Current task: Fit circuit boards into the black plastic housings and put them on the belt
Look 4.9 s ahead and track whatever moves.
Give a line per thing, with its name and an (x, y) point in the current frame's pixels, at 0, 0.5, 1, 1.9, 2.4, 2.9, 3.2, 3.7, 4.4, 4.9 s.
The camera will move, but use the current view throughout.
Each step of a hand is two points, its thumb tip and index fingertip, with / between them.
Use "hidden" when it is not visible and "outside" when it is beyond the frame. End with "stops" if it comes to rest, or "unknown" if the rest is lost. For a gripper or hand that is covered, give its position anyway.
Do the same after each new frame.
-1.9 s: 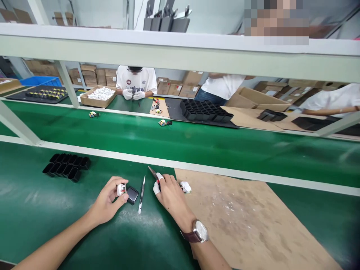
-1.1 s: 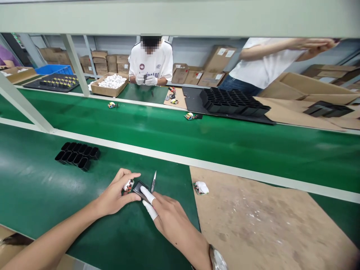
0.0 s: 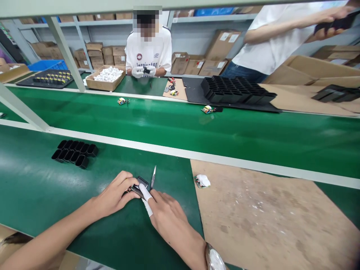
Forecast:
red-handled pliers: (141, 195) (140, 194) (139, 198) (140, 194) (140, 195) (139, 197) (141, 194) (161, 176) (175, 184) (175, 184)
white-topped circuit board: (132, 188) (129, 187) (127, 192) (127, 186) (127, 187) (128, 191) (128, 188) (128, 186) (135, 197) (142, 194)
left hand: (137, 193)/(139, 185) (137, 192)/(141, 182) (138, 198)/(138, 189) (140, 195)/(137, 184) (139, 196)/(138, 184) (139, 198)/(139, 187) (138, 191)/(137, 181) (136, 194)/(135, 178) (138, 207)/(135, 192) (134, 197)/(141, 197)
right hand: (158, 207)/(148, 204) (155, 203)/(150, 204) (156, 207)/(146, 207) (155, 203)/(145, 198) (155, 204)/(146, 203) (156, 208)/(145, 204) (157, 201)/(150, 200) (158, 177)/(160, 168) (139, 206)/(138, 184) (141, 204)/(139, 186)

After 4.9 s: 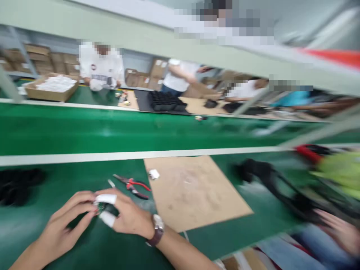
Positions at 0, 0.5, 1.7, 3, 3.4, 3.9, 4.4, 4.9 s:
white-topped circuit board: (98, 206) (100, 203) (96, 205) (104, 199) (106, 198) (114, 183) (110, 182) (96, 200)
black plastic housing: (102, 196) (102, 196) (102, 196) (102, 196) (102, 196) (102, 196) (94, 193) (88, 196)
left hand: (91, 213)/(97, 210) (91, 209)/(96, 204) (87, 209)/(93, 198) (64, 158)/(64, 148) (77, 150)/(81, 148) (111, 165)/(114, 159) (94, 200)/(98, 184) (88, 203)/(88, 180)
right hand: (99, 217)/(94, 200) (98, 217)/(96, 194) (100, 213)/(95, 192) (107, 196)/(100, 188) (108, 195)/(102, 185) (112, 193)/(112, 175) (110, 190)/(113, 172) (106, 203)/(100, 189)

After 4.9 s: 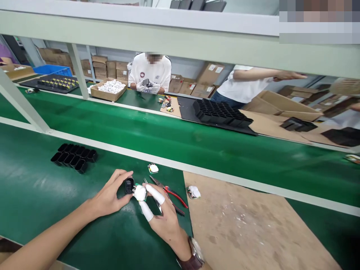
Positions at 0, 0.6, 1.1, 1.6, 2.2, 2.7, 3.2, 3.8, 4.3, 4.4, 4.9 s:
white-topped circuit board: (139, 193) (143, 189) (139, 190) (139, 190) (142, 193) (132, 192) (147, 196) hidden hidden hidden (154, 184)
black plastic housing: (129, 186) (126, 187) (130, 192) (131, 193) (134, 195) (128, 193) (140, 197) (152, 202) (157, 203) (157, 204) (146, 185)
left hand: (129, 192)/(134, 172) (129, 190)/(135, 181) (124, 197)/(138, 177) (124, 197)/(139, 178) (130, 200)/(143, 185) (132, 201)/(136, 191) (132, 200)/(136, 201) (137, 192)/(138, 197) (138, 193)/(138, 198) (137, 192)/(137, 197) (124, 187)/(126, 183)
right hand: (146, 200)/(146, 184) (146, 202)/(147, 186) (142, 206)/(143, 189) (140, 204)/(141, 188) (140, 205)/(137, 191) (139, 203)/(131, 196) (138, 202)/(137, 189) (133, 205)/(140, 184) (133, 206)/(140, 185) (133, 206)/(140, 185) (152, 192)/(152, 190)

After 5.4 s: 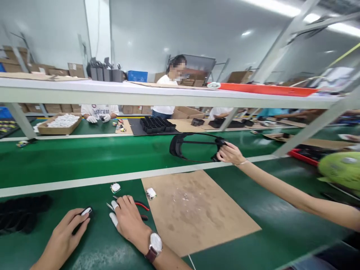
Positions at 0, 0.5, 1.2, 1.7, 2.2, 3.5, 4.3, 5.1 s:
white-topped circuit board: (86, 212) (82, 168) (98, 168) stops
black plastic housing: (87, 214) (82, 169) (98, 169) stops
white-topped circuit board: (115, 187) (115, 187) (111, 183) (91, 211) (91, 212) (97, 219) (98, 231) (100, 224)
black plastic housing: (43, 203) (43, 203) (43, 203) (43, 203) (43, 203) (77, 215) (80, 218) (84, 218)
left hand: (87, 221)/(89, 216) (80, 168)/(80, 168) (115, 184)/(116, 177) (94, 217)/(101, 205) (91, 218)/(95, 201) (85, 221)/(84, 203) (83, 225)/(86, 201) (93, 233)/(93, 222)
right hand: (113, 213)/(115, 210) (118, 215)/(117, 213) (116, 213)/(117, 211) (118, 210)/(117, 209) (122, 207)/(117, 208) (100, 226)/(95, 208) (101, 239)/(92, 220) (102, 235)/(98, 219)

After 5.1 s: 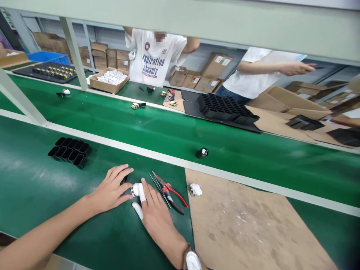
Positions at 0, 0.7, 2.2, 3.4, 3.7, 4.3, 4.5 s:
metal tweezers: (160, 190) (160, 190) (160, 190) (160, 190) (155, 180) (146, 186) (143, 188)
black plastic housing: (124, 179) (125, 177) (132, 188) (128, 194) (135, 193) (133, 189) (131, 189)
left hand: (131, 196)/(132, 187) (125, 184)/(127, 164) (129, 190)/(137, 172) (130, 195)/(135, 195) (131, 196)/(134, 196) (129, 193)/(132, 181) (129, 193)/(133, 181)
right hand: (138, 201)/(136, 186) (145, 196)/(140, 182) (147, 197)/(142, 182) (141, 199)/(136, 187) (157, 191)/(151, 187) (157, 197)/(145, 185) (154, 196)/(144, 188)

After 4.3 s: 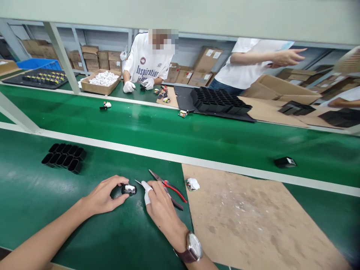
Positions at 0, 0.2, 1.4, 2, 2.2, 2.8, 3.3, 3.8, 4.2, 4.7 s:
black plastic housing: (129, 190) (127, 189) (128, 190) (120, 193) (120, 194) (121, 194) (121, 194) (128, 192) (120, 170) (119, 170)
left hand: (125, 194)/(128, 182) (125, 194)/(128, 182) (124, 194)/(128, 180) (124, 195)/(129, 183) (124, 196)/(129, 184) (125, 197)/(129, 186) (125, 197)/(129, 190) (128, 195)/(129, 194) (117, 168)/(116, 168) (116, 168)/(116, 166)
right hand: (154, 195)/(141, 185) (150, 195)/(140, 188) (155, 196)/(143, 189) (136, 199)/(127, 187) (138, 199)/(128, 189) (138, 199)/(132, 187) (137, 200)/(129, 188) (151, 193)/(142, 184) (155, 192)/(146, 190) (154, 193)/(147, 192)

